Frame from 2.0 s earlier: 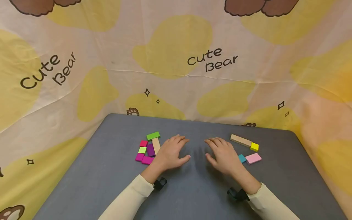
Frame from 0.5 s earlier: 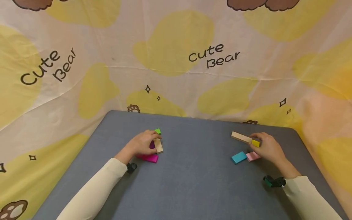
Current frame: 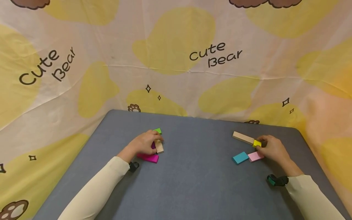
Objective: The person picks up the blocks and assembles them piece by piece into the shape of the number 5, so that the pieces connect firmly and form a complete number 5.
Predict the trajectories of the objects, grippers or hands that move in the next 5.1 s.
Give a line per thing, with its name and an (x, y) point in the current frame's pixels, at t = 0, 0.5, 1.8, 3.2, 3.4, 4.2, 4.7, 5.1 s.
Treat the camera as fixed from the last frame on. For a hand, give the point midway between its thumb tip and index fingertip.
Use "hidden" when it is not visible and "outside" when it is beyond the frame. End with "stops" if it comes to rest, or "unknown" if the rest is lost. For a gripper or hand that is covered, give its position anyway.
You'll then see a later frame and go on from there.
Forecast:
long plain wooden block: (158, 145) (159, 146) (172, 143) (196, 130) stops
small yellow block: (257, 144) (258, 144) (235, 137) (208, 131) stops
left hand: (157, 146) (158, 150) (174, 143) (200, 131) (200, 131) (202, 131) (202, 130) (197, 127)
right hand: (255, 145) (256, 146) (231, 138) (207, 132) stops

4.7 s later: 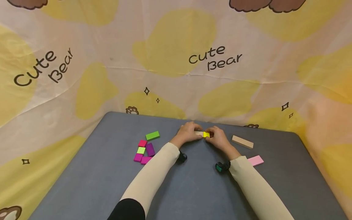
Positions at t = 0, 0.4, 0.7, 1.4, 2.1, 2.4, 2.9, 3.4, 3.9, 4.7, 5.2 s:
green rectangular block: (152, 136) (152, 136) (152, 136) (152, 136) (152, 136) (152, 136) (153, 135) (156, 136) (166, 135) (179, 134) (181, 134)
left hand: (201, 133) (196, 130) (188, 128) (172, 127) (157, 133) (153, 134) (153, 135) (155, 136) (165, 134) (177, 133) (178, 133)

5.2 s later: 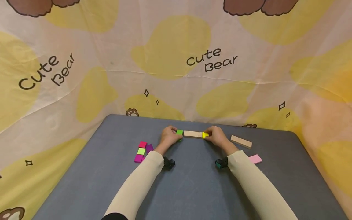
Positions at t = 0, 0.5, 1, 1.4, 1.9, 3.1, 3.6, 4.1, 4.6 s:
dark purple block: (150, 148) (150, 148) (150, 148) (150, 148) hidden (149, 150) (150, 150) (165, 149) (178, 148)
left hand: (178, 134) (179, 134) (179, 134) (178, 135) (170, 140) (152, 150) (152, 150) (168, 150) (179, 150)

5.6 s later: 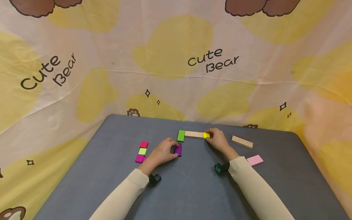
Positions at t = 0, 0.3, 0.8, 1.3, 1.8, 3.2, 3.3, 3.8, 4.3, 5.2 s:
long plain wooden block: (243, 142) (243, 142) (243, 142) (243, 142) (243, 142) (237, 142) (235, 142) (221, 145) (206, 148) (193, 155)
right hand: (204, 136) (204, 136) (204, 136) (217, 133) (232, 137) (234, 141) (232, 141) (217, 144) (202, 148) (189, 155)

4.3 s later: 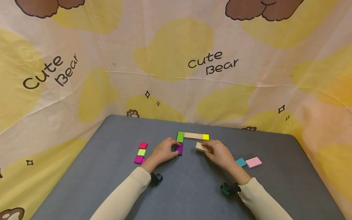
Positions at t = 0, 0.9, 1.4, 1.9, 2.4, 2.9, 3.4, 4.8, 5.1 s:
long plain wooden block: (205, 149) (192, 157) stops
right hand: (201, 149) (188, 156) (187, 157) (187, 157) (187, 156) (194, 155) (206, 154) (235, 162) (235, 162)

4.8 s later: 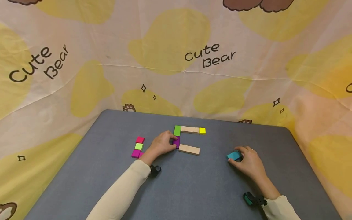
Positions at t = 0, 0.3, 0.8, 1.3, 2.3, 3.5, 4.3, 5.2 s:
blue rectangular block: (234, 156) (234, 156) (233, 156) (222, 155) (204, 159) (201, 158) stops
right hand: (231, 155) (231, 156) (230, 155) (220, 154) (201, 159) (198, 158) (210, 151) (239, 150)

